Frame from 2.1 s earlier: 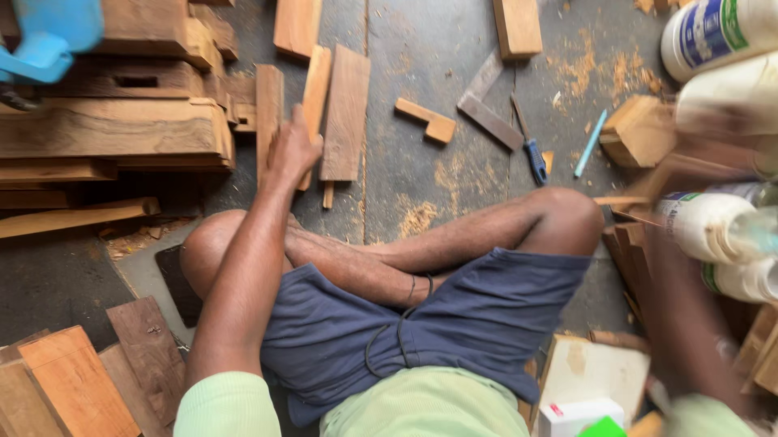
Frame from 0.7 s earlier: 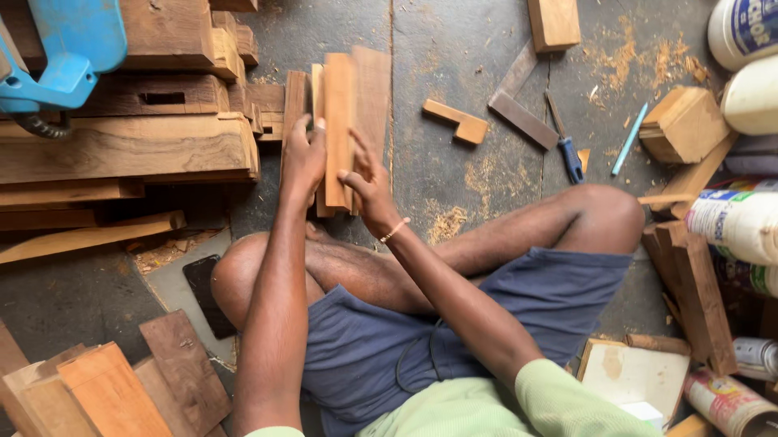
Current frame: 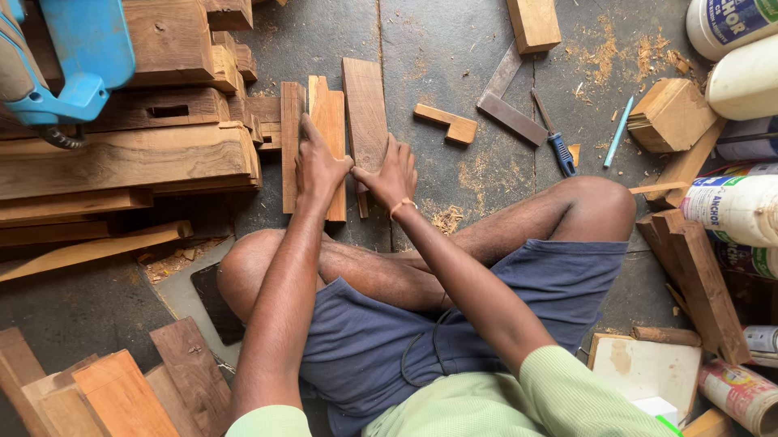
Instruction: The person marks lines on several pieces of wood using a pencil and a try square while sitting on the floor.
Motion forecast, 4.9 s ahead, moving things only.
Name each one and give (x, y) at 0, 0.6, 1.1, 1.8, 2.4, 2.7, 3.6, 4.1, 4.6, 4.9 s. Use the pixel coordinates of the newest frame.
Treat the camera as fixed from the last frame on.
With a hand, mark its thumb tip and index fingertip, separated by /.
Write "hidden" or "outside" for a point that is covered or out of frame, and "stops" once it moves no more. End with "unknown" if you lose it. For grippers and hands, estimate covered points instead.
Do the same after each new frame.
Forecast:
orange wooden block: (334, 143) (338, 146) (398, 135) (396, 131) (398, 139) (393, 144) (404, 155) (413, 155) (407, 156) (403, 156)
dark brown wooden block: (366, 119) (412, 144) (405, 131) (410, 125) (401, 123) (392, 133) (399, 143) (411, 142) (401, 145) (397, 145)
wide orange plank with rough edge: (312, 109) (316, 110) (365, 114) (335, 109) (312, 102) stops
left hand: (348, 163)/(299, 117) (355, 153)/(307, 109) (398, 144)/(363, 112) (334, 116)/(320, 89) (365, 140)/(374, 96) (362, 152)/(362, 119) (383, 180)/(371, 124) (410, 174)/(400, 129) (377, 161)/(347, 127) (339, 171)/(337, 145)
right hand: (353, 174)/(392, 136) (413, 191)/(440, 155) (406, 162)/(420, 136) (396, 186)/(426, 134) (441, 169)/(426, 116) (441, 160)/(430, 117) (443, 173)/(428, 119) (462, 160)/(459, 125) (464, 159)/(460, 121) (464, 159)/(462, 116)

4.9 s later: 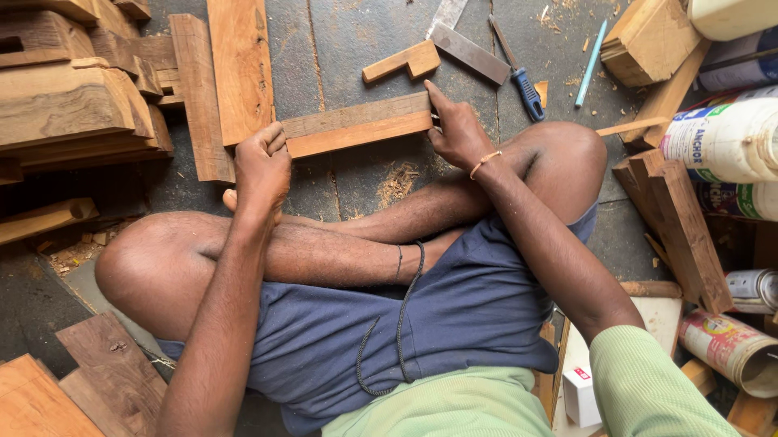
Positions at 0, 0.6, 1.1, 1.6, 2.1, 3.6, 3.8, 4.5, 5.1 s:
orange wooden block: (359, 135) (357, 135) (356, 136) (360, 136) (364, 132) (365, 143) (369, 139) (367, 146) (300, 169)
dark brown wooden block: (355, 115) (354, 114) (353, 118) (356, 116) (364, 113) (364, 122) (370, 119) (368, 124) (294, 151)
metal try square: (442, 29) (442, 29) (442, 29) (442, 29) (442, 29) (525, 24) (462, 113) (402, 134) (392, 135)
left hand: (283, 157)/(278, 123) (289, 142)/(280, 127) (295, 144)/(282, 139) (297, 143)/(282, 138) (368, 160)/(331, 93) (380, 157)/(354, 111) (378, 154)/(354, 110) (383, 155)/(360, 108) (397, 151)/(362, 107)
right hand: (436, 129)/(431, 76) (437, 128)/(431, 82) (434, 127)/(432, 83) (412, 137)/(428, 72) (413, 133)/(409, 90) (521, 60)/(512, 51) (475, 134)/(459, 136) (402, 162)/(406, 151) (386, 164)/(390, 149)

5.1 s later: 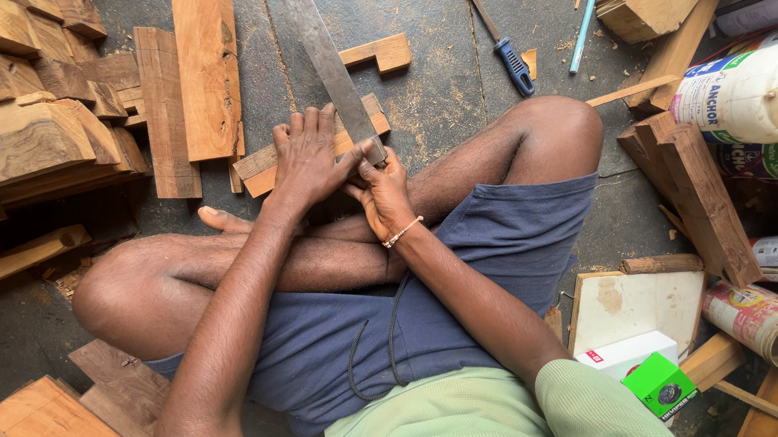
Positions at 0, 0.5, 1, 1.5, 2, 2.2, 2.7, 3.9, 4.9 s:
metal try square: (362, 131) (362, 129) (355, 119) (354, 124) (351, 120) (352, 120) (353, 120) (354, 122) (357, 128)
left hand: (368, 148)/(326, 104) (369, 132)/(330, 110) (374, 129)/(336, 113) (370, 132)/(333, 114) (371, 133)/(331, 114) (373, 133)/(331, 112) (372, 131)/(334, 114) (371, 133)/(324, 102) (358, 171)/(345, 106)
right hand: (360, 163)/(363, 146) (361, 154)/(362, 141) (374, 146)/(372, 142) (371, 144)/(369, 142) stops

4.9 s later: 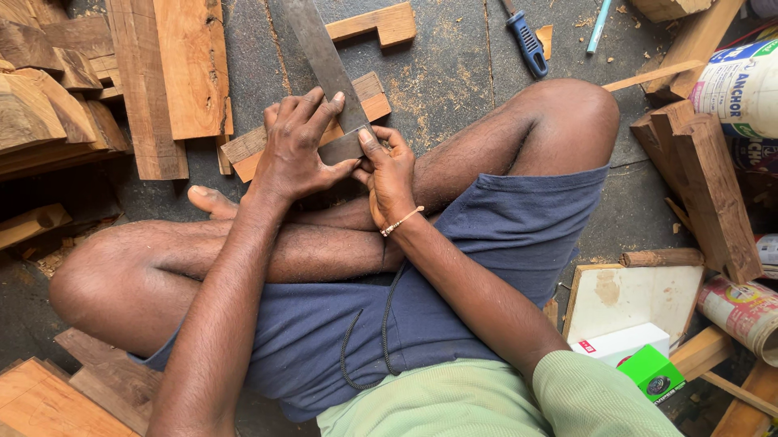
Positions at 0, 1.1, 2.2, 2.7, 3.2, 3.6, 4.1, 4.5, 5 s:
orange wooden block: (250, 166) (249, 170) (248, 170) (248, 169) (245, 170) (245, 170) (247, 169) (251, 166) (273, 150)
dark brown wooden block: (247, 146) (244, 148) (242, 149) (243, 148) (239, 149) (240, 147) (242, 148) (244, 146) (263, 131)
metal try square: (353, 117) (354, 120) (350, 117) (350, 119) (348, 119) (349, 117) (350, 117) (350, 114) (370, 102)
light blue pencil: (599, 25) hidden (416, 158) (409, 150) (391, 81) (403, 106) (419, 171) (435, 21) outside
left hand: (352, 164)/(339, 95) (352, 174)/(339, 103) (351, 175)/(337, 102) (351, 175)/(337, 105) (349, 175)/(334, 103) (349, 173)/(335, 101) (353, 174)/(337, 103) (350, 170)/(337, 100) (370, 156)/(356, 83)
right hand: (367, 132)/(365, 130) outside (413, 159)/(410, 155) (410, 162)/(407, 154) (377, 87)/(374, 82) (394, 117)/(390, 110) (414, 172)/(410, 166) (403, 135)/(373, 33) (386, 109)/(346, 23)

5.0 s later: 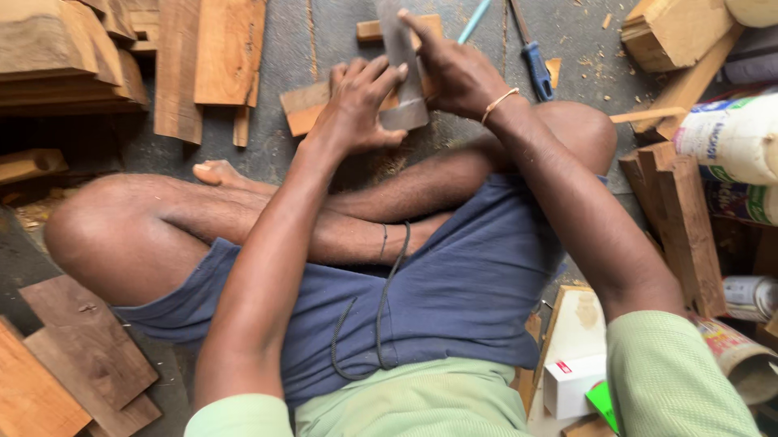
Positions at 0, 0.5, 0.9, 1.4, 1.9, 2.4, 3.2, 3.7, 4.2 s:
orange wooden block: (310, 118) (319, 112) (360, 103) (390, 94) (395, 89) (391, 96) (384, 94) (382, 92) (398, 89)
dark brown wooden block: (305, 97) (317, 91) (357, 80) (389, 72) (392, 68) (389, 74) (380, 69) (383, 68) (397, 66)
metal try square: (410, 89) (421, 87) (417, 87) (444, 82) (449, 74) (449, 64) (349, 91) (353, 93) (355, 96)
left hand: (398, 140)/(401, 69) (410, 138)/(413, 66) (320, 134)/(314, 51) (337, 117)/(336, 67) (341, 119)/(333, 64) (340, 122)/(336, 68) (338, 121)/(328, 66) (339, 118)/(331, 66) (339, 115)/(335, 68)
right hand: (421, 99)/(406, 11) (420, 106)/(410, 29) (423, 106)/(408, 30) (461, 99)/(447, 18) (427, 98)/(429, 92) (420, 98)/(438, 62) (373, 134)/(346, 96) (383, 124)/(348, 96) (383, 110)/(358, 94)

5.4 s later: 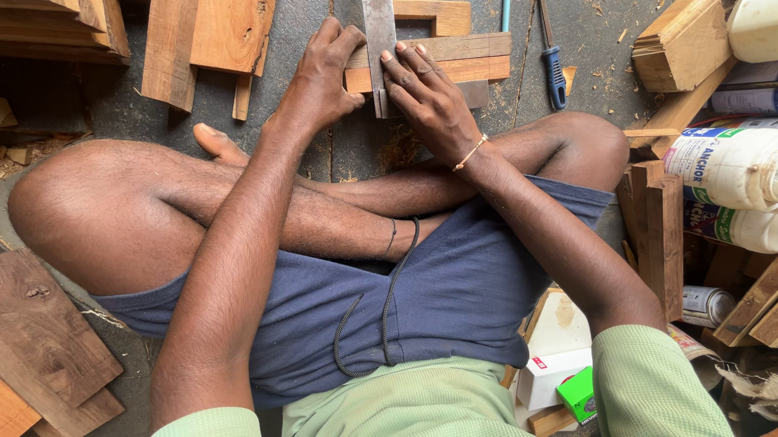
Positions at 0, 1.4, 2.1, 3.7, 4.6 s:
orange wooden block: (444, 73) (421, 78) (410, 78) outside outside
dark brown wooden block: (444, 49) (420, 54) (410, 53) outside outside
metal try square: (383, 75) (343, 67) (344, 72) (491, 35) (491, 35)
left hand: (362, 99)/(364, 42) (329, 102)/(328, 48) (309, 107)/(315, 49) outside outside
right hand: (400, 96)/(385, 77) (362, 106)/(355, 89) (371, 98)/(360, 77) unknown

